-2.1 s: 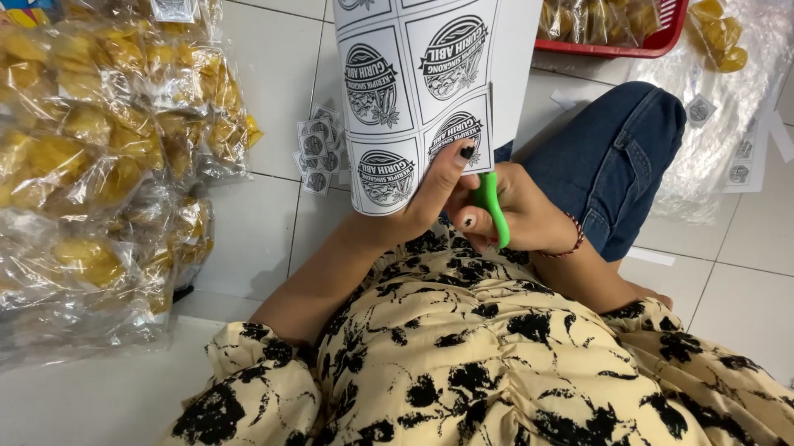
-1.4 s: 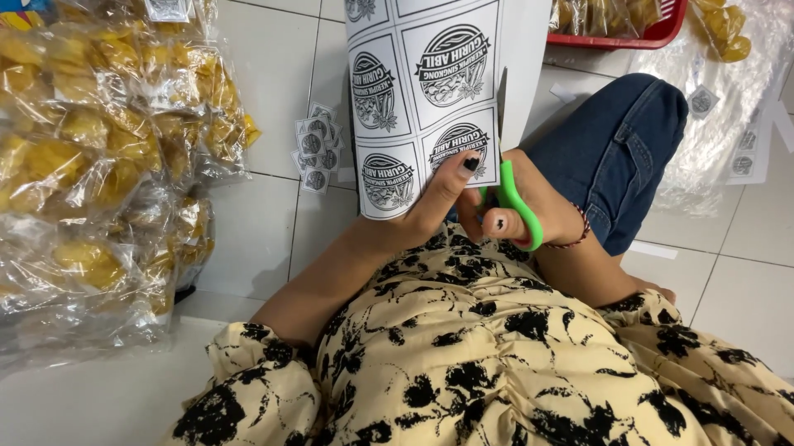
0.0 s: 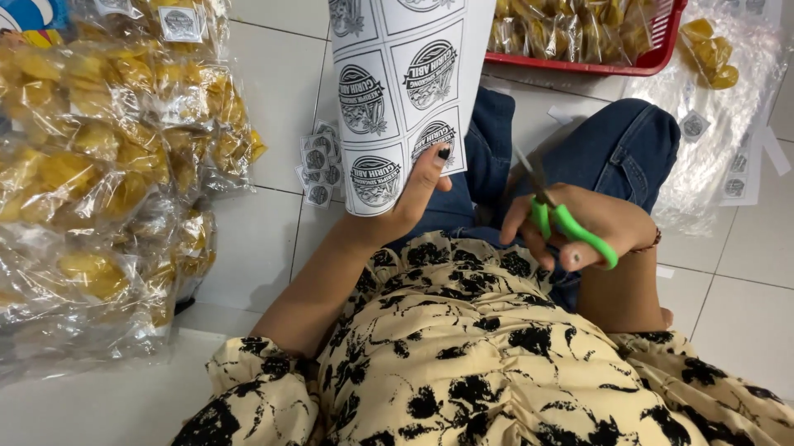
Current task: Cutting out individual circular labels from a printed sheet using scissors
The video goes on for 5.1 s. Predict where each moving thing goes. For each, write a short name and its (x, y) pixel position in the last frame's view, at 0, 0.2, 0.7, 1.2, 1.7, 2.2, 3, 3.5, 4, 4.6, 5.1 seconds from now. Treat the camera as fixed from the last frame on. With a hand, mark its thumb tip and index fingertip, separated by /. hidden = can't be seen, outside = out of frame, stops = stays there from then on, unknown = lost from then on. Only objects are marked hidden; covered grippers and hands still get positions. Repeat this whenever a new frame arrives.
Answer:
printed label sheet: (403, 87) (430, 92) (452, 100) (476, 107) (480, 116) (479, 120) (476, 113) (476, 122) stops
green-handled scissors: (548, 208) (525, 195) (525, 184) (539, 179) (540, 188) (537, 183) (531, 177) (544, 167) (542, 160) (538, 156) (538, 154)
left hand: (436, 167)/(444, 141) (455, 174)/(466, 151) (459, 178)/(499, 177) (462, 188)/(499, 199) (486, 192)/(506, 223) (491, 183)/(509, 216) (493, 204)/(512, 222) (509, 214)/(516, 235) (502, 219)/(518, 222) (488, 202)/(521, 186) (497, 219)/(510, 221)
right hand: (569, 264)/(510, 245) (552, 238)/(481, 235) (547, 238)/(515, 245) (549, 235)/(494, 238) (531, 246)/(476, 174) (516, 235)/(504, 231) (502, 220)/(509, 240) (530, 218)/(489, 153) (525, 211)/(491, 151) (509, 192)/(509, 220) (505, 194)/(517, 217)

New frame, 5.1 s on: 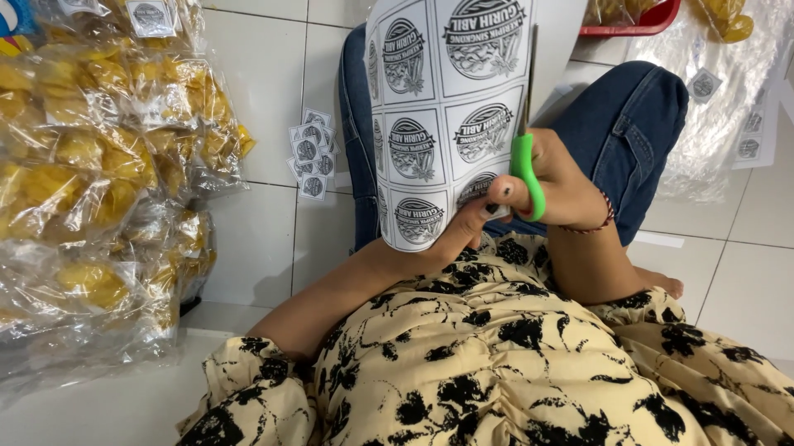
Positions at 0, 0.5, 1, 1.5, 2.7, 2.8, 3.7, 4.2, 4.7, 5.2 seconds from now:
printed label sheet: (454, 111) (464, 118) (466, 119) (468, 124) (513, 126) (516, 137) (508, 112) (408, 91) (378, 79) (388, 12)
green-handled scissors: (524, 139) (545, 122) (544, 116) (556, 112) (652, 57) (649, 48) (645, 52) (617, 56) (585, 75) (610, 57)
left hand: (483, 211)/(499, 211) (488, 215)/(502, 217) (485, 215)/(504, 213) (491, 220)/(502, 216) (492, 211)/(498, 196) (478, 213)/(496, 192) (389, 204)/(380, 201) (276, 115)/(268, 128) (237, 87)/(235, 106) (172, 110)/(197, 123)
right hand: (490, 184)/(504, 207) (522, 173)/(500, 141) (518, 168)/(515, 166) (532, 153)/(541, 167) (645, 78)/(575, 54) (666, 66)/(574, 62) (577, 79)/(586, 13) (547, 95)/(557, 54) (522, 121)/(526, 108) (546, 81)/(549, 56)

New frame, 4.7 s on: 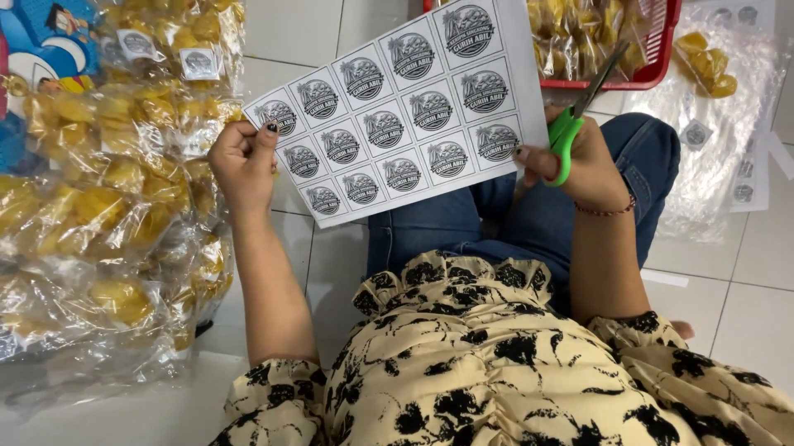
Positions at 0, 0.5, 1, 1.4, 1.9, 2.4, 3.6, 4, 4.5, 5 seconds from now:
printed label sheet: (391, 118) (400, 63) (342, 99) (418, 97) (389, 101) (378, 108) (400, 111) (397, 105) (409, 118) (414, 120)
green-handled scissors: (573, 115) (595, 100) (525, 119) (538, 122) (466, 204) (465, 208) (467, 202) (467, 201) (479, 198) (475, 197)
left hand: (269, 124)/(266, 139) (213, 143)/(233, 154) (445, 180)/(452, 153) (443, 165)/(441, 133) (429, 159)/(434, 148) (430, 168)/(439, 156) (437, 168)/(446, 159) (439, 168)/(443, 161) (448, 176)/(452, 219) (457, 181)/(460, 220)
right hand: (519, 154)/(522, 142) (539, 120)/(541, 99) (464, 152)/(466, 131) (474, 150)/(480, 133) (452, 257)/(425, 223) (453, 264)/(434, 229) (451, 252)/(445, 240) (446, 249)/(448, 249) (464, 247)/(457, 244) (456, 243)/(462, 246)

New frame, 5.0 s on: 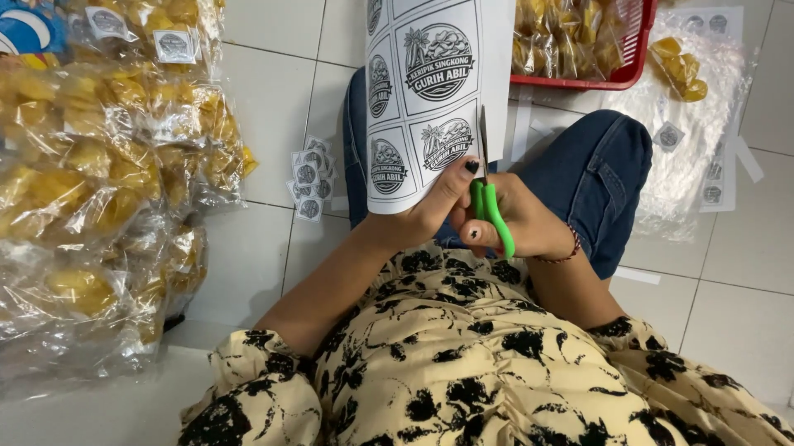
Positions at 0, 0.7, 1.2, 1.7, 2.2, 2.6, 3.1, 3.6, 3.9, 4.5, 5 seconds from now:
printed label sheet: (434, 99) (428, 97) (422, 96) (415, 100) (386, 111) (407, 119) (407, 123) (412, 121) (404, 120) (396, 123) (416, 129)
green-handled scissors: (484, 186) (484, 185) (488, 194) (486, 190) (502, 199) (508, 193) (507, 195) (502, 196) (495, 190) (501, 191) (522, 184)
left hand: (478, 164)/(471, 207) (465, 164)/(469, 170) (461, 200)/(477, 184) (448, 185)/(457, 156) (451, 196)/(472, 210) (458, 203)/(463, 190) (451, 187)/(466, 182) (451, 205)/(447, 170) (467, 210)/(448, 173) (452, 238)/(450, 177) (462, 212)/(477, 206)
right hand: (462, 231)/(467, 234) (456, 231)/(468, 240) (456, 229)/(475, 242) (459, 233)/(467, 242) (481, 244)/(492, 262) (494, 239)/(499, 254) (489, 243)/(496, 258) (486, 246)/(457, 191) (482, 243)/(457, 178) (485, 245)/(452, 190) (506, 236)/(473, 160)

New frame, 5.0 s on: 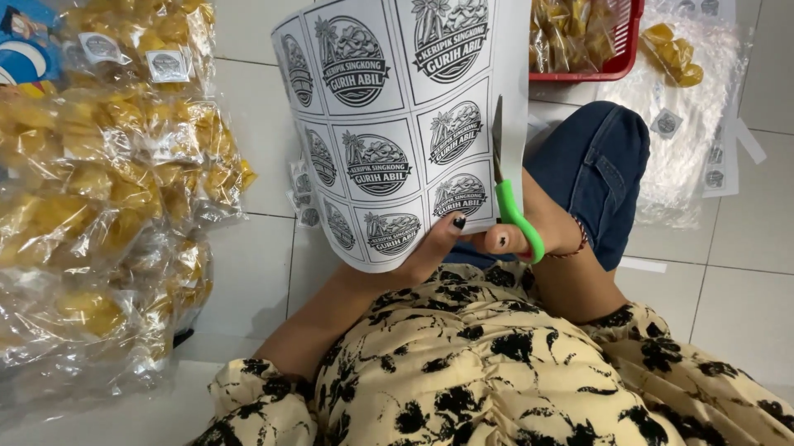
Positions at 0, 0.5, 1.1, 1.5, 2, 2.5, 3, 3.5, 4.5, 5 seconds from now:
printed label sheet: (397, 136) (411, 135) (412, 130) (390, 121) (386, 117) (455, 132) (463, 151) (464, 145) (472, 143) (464, 154)
green-handled scissors: (504, 186) (499, 180) (492, 178) (488, 208) (538, 223) (540, 192) (544, 188) (543, 180) (534, 175) (551, 152)
left hand: (449, 216)/(461, 210) (450, 214)/(466, 207) (453, 210)/(463, 201) (440, 208)/(456, 208) (457, 208)/(441, 204) (467, 225)/(472, 223) (476, 250)/(486, 237) (479, 253)/(483, 229) (464, 258)/(493, 223) (473, 253)/(479, 244)
right hand: (489, 239)/(455, 164) (486, 236)/(454, 183) (478, 230)/(455, 174) (484, 267)/(481, 240) (567, 288)/(496, 256) (536, 258)/(499, 254) (529, 248)/(483, 169) (524, 224)/(499, 206) (500, 222)/(510, 235) (535, 210)/(497, 153)

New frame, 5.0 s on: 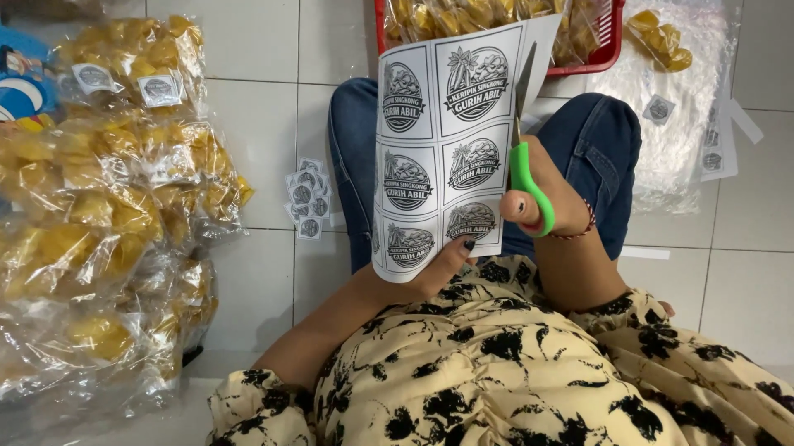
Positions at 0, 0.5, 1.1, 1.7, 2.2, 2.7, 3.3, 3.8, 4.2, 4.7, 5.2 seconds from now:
printed label sheet: (443, 155) (440, 159) (444, 164) (446, 168) (440, 151) (384, 125) (425, 194) (319, 146) (302, 144) (258, 152) (276, 154)
green-handled scissors: (519, 146) (511, 149) (521, 135) (530, 138) (544, 121) (584, 113) (541, 97) (448, 175) (465, 158) (510, 145) (466, 218)
white paper strip: hidden (525, 74) (539, 71) (546, 87) (498, 218) (498, 218) (498, 218) (445, 207) (487, 210) (485, 187) (480, 145)
left hand: (461, 251)/(466, 242) (460, 252)/(468, 243) (460, 255)/(470, 247) (468, 255)/(470, 250) (467, 244)/(470, 233) (241, 192)/(238, 130) (354, 216)/(360, 189) (280, 158)/(281, 137) (262, 159)/(265, 148) (219, 180)/(204, 165) (238, 187)/(220, 172)
right hand: (505, 205)/(469, 152) (491, 187)/(506, 208) (506, 185)/(487, 163) (511, 180)/(478, 143) (497, 164)/(482, 143) (525, 159)/(528, 124) (521, 156)/(502, 134) (448, 204)/(451, 180) (485, 177)/(468, 149) (487, 162)/(479, 146) (457, 272)/(434, 227)

